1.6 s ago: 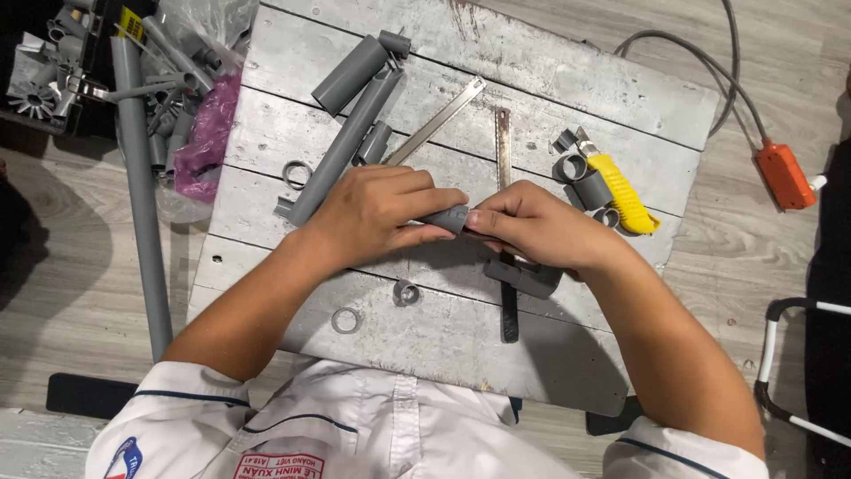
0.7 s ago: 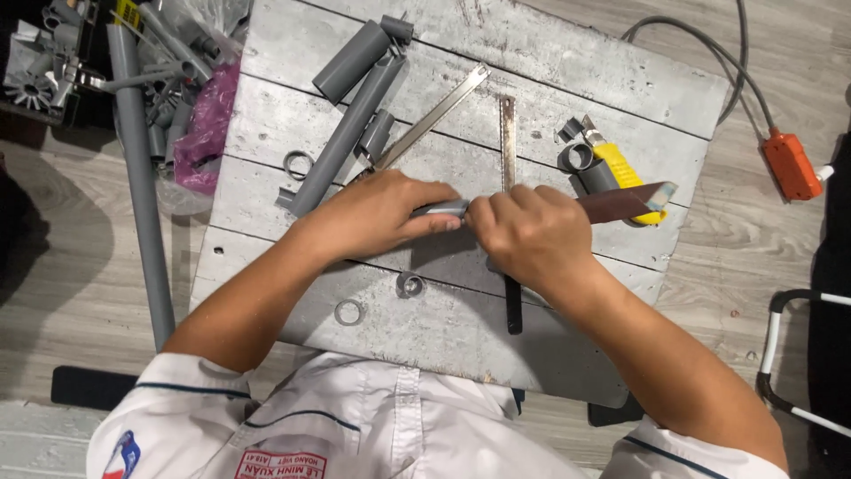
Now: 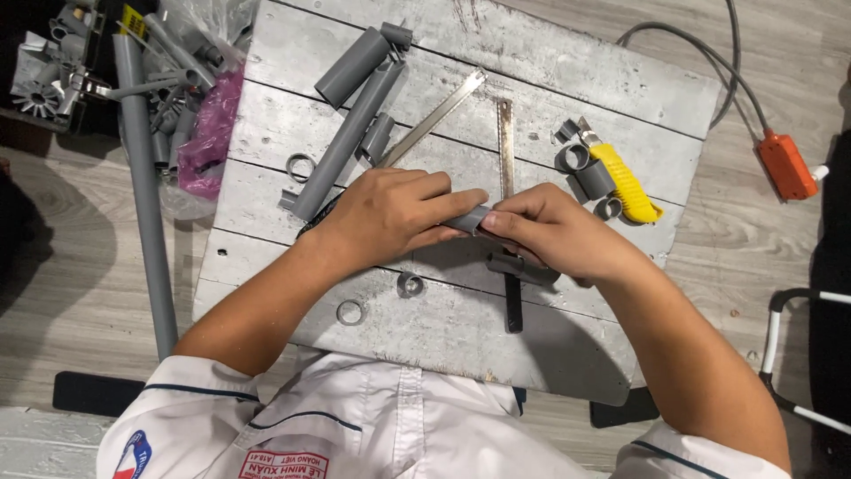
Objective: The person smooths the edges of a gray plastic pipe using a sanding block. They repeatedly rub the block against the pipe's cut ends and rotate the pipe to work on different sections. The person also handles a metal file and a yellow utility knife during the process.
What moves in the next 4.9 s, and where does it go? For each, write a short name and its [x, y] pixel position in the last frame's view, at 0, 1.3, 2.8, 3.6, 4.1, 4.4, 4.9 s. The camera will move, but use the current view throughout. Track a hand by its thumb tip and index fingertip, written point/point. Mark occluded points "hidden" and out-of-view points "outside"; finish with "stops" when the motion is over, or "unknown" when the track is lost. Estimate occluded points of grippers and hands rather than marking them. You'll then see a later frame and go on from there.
short gray plastic pipe: [455, 221] [453, 237] [433, 202] [442, 204] [485, 201] [427, 138] [428, 137]
reddish-brown sandpaper sheet: [505, 241] [589, 232] [581, 194] [550, 184] [608, 139] [533, 74] [512, 80]
left hand: [463, 231]/[479, 196] [448, 216]/[443, 212] [439, 228]/[446, 224] [441, 226]/[455, 202] [513, 230]/[511, 179] [471, 182]/[453, 140] [458, 156]/[450, 161]
right hand: [489, 219]/[519, 259] [483, 224]/[505, 233] [535, 188]/[568, 174] [511, 188]/[550, 118] [708, 90]/[635, 102] [484, 129]/[518, 87] [497, 131]/[502, 127]

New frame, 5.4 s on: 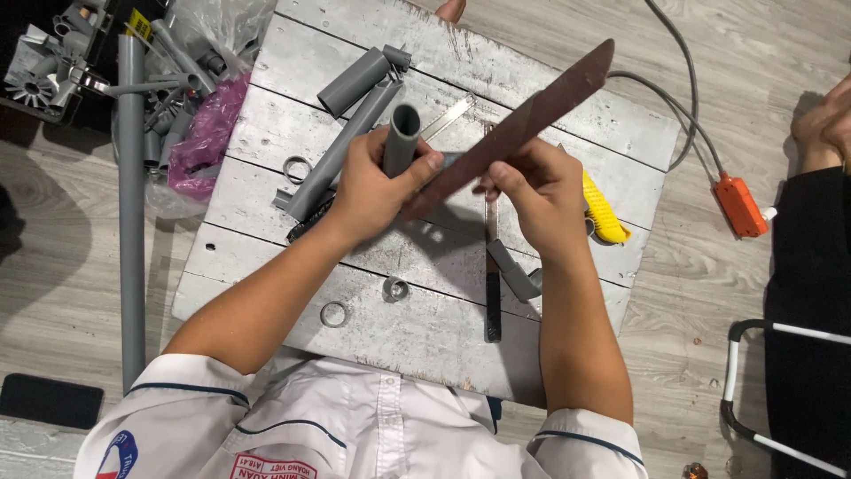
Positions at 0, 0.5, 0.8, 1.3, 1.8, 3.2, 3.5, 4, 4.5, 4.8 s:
short gray plastic pipe: [400, 144] [396, 170] [434, 210] [374, 148] [345, 134] [407, 159] [431, 173] [422, 135] [485, 132] [468, 127]
reddish-brown sandpaper sheet: [512, 133] [516, 143] [524, 128] [469, 161] [445, 167] [446, 144] [472, 144] [453, 157] [526, 133] [496, 138]
left hand: [435, 159]/[426, 159] [431, 159]/[419, 165] [469, 213]/[459, 197] [426, 159]/[418, 171] [387, 147]/[387, 154] [435, 162]/[433, 140] [457, 184]/[448, 160] [463, 132]/[463, 113] [499, 146]/[490, 126] [483, 142]/[475, 121]
right hand: [491, 164]/[489, 158] [493, 163]/[509, 139] [491, 149]/[508, 127] [501, 149]/[503, 124] [450, 178]/[457, 165] [438, 186]/[456, 110] [461, 182]/[476, 111] [447, 192]/[474, 112] [504, 173]/[542, 87] [471, 165]/[514, 89]

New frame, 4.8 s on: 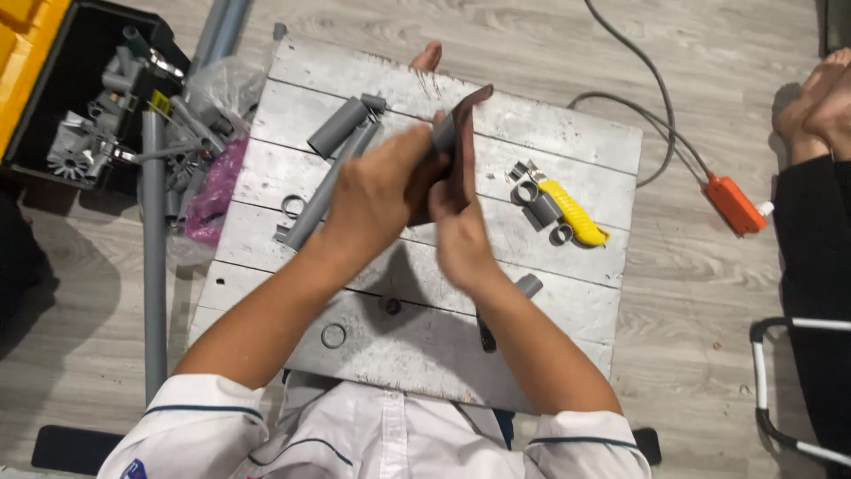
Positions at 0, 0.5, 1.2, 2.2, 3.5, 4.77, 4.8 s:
short gray plastic pipe: [431, 146] [418, 159] [387, 178] [401, 158] [428, 202] [424, 230] [423, 230]
reddish-brown sandpaper sheet: [456, 153] [559, 105] [418, 153] [544, 130] [480, 159] [455, 166] [455, 167]
left hand: [445, 158]/[436, 141] [411, 158]/[419, 157] [411, 178]/[403, 157] [385, 145]/[406, 149] [430, 200]/[436, 195] [422, 194]/[439, 200] [421, 194]/[438, 200]
right hand: [435, 178]/[468, 110] [531, 137]/[516, 133] [413, 188]/[426, 119] [541, 146]/[548, 124] [462, 172]/[456, 204] [434, 179]/[451, 213] [431, 181]/[450, 214]

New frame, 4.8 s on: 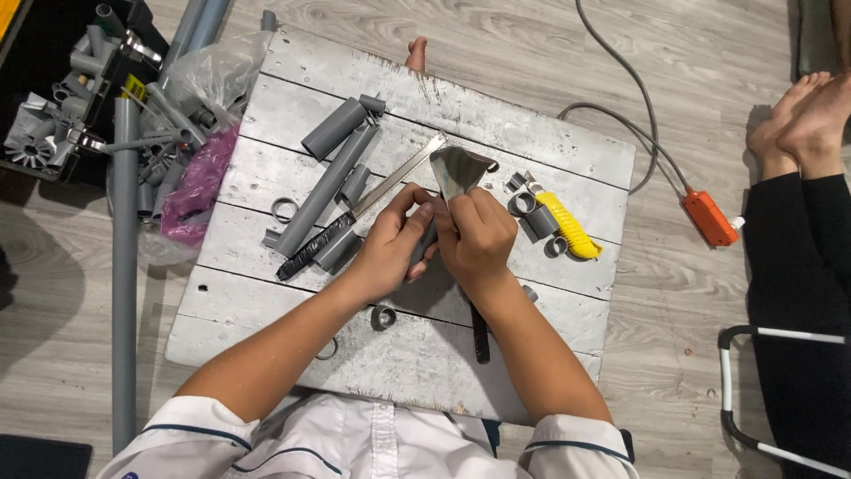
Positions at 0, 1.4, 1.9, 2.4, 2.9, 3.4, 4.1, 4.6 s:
short gray plastic pipe: [424, 241] [430, 226] [423, 229] [415, 224] [429, 222] [416, 216] [413, 213] [424, 224]
reddish-brown sandpaper sheet: [459, 180] [535, 174] [567, 168] [455, 197] [463, 205] [483, 206] [486, 187] [443, 213]
left hand: [423, 205]/[439, 211] [418, 213]/[440, 201] [407, 209]/[439, 209] [408, 218]/[427, 185] [438, 235]/[447, 204] [430, 225]/[432, 191] [428, 224]/[431, 176] [430, 231]/[440, 197]
right hand: [435, 194]/[452, 226] [571, 148]/[550, 162] [576, 144]/[569, 157] [426, 223]/[429, 228] [474, 182]/[459, 208] [513, 176]/[502, 193] [463, 192]/[468, 179] [449, 206]/[445, 199]

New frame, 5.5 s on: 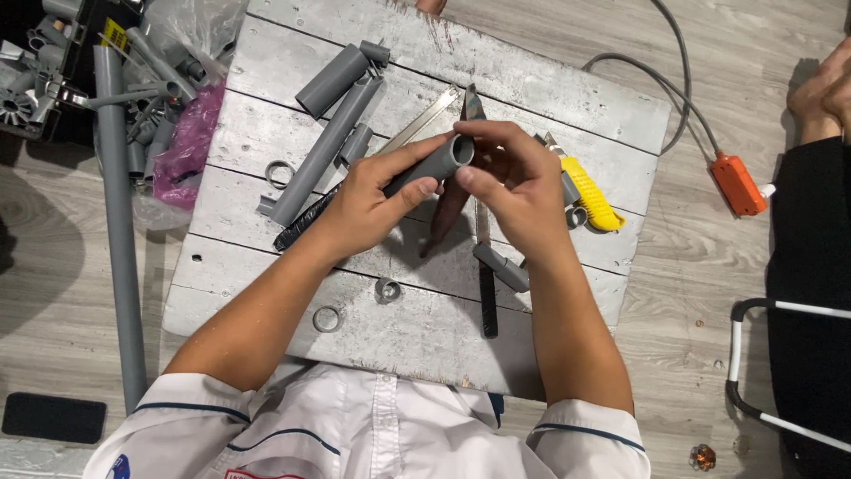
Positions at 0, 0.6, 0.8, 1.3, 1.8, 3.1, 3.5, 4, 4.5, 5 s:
short gray plastic pipe: [429, 166] [418, 162] [430, 190] [431, 194] [432, 174] [438, 193] [430, 209] [442, 205] [434, 214] [442, 207]
reddish-brown sandpaper sheet: [459, 177] [466, 162] [477, 161] [474, 164] [511, 167] [514, 191] [489, 198] [483, 228] [492, 202] [485, 230]
left hand: [434, 177]/[454, 137] [408, 152]/[426, 120] [423, 170]/[450, 146] [428, 180]/[450, 147] [438, 187]/[447, 131] [446, 218]/[459, 162] [456, 225]/[454, 185] [455, 219]/[450, 181] [456, 227]/[454, 203] [455, 222]/[449, 182]
right hand: [457, 167]/[464, 124] [492, 142]/[522, 121] [453, 157]/[465, 143] [464, 169]/[478, 140] [484, 159]/[500, 145] [518, 148]/[528, 140] [466, 189]/[472, 168] [499, 152]/[491, 161] [468, 191]/[466, 171] [494, 151]/[477, 170]

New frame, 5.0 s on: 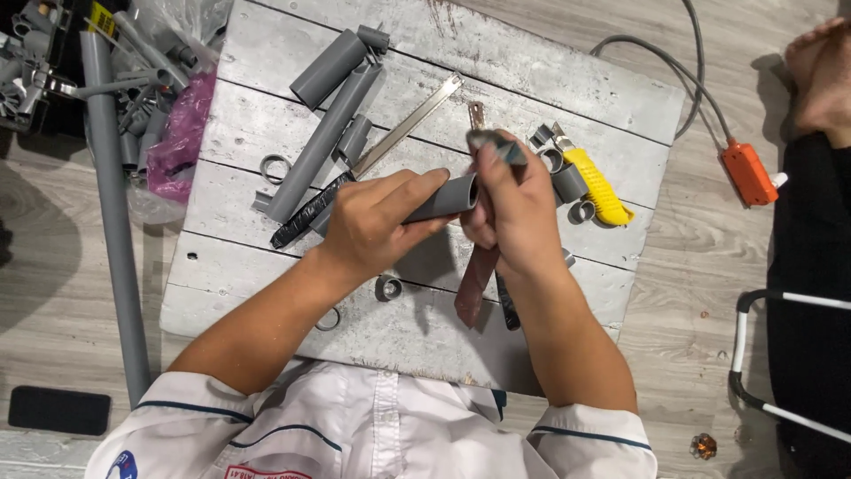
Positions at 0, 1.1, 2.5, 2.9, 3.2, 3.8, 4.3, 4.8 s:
short gray plastic pipe: [440, 200] [431, 191] [432, 190] [430, 219] [433, 213] stops
reddish-brown sandpaper sheet: [484, 224] [496, 203] [504, 197] [511, 219] [508, 215] [524, 220] [561, 199] [504, 213]
left hand: [453, 215]/[447, 174] [453, 207]/[446, 173] [452, 208]/[452, 167] [450, 240]/[457, 202] [448, 231]/[454, 199] [445, 230]/[446, 202] [441, 225]/[452, 214] [442, 223]/[446, 193]
right hand: [494, 142]/[476, 162] [516, 123]/[484, 155] [514, 133]/[504, 140] [471, 222]/[479, 201] [470, 210]/[498, 209] [470, 211]/[492, 212] [514, 168]/[526, 203] [467, 216]/[488, 214]

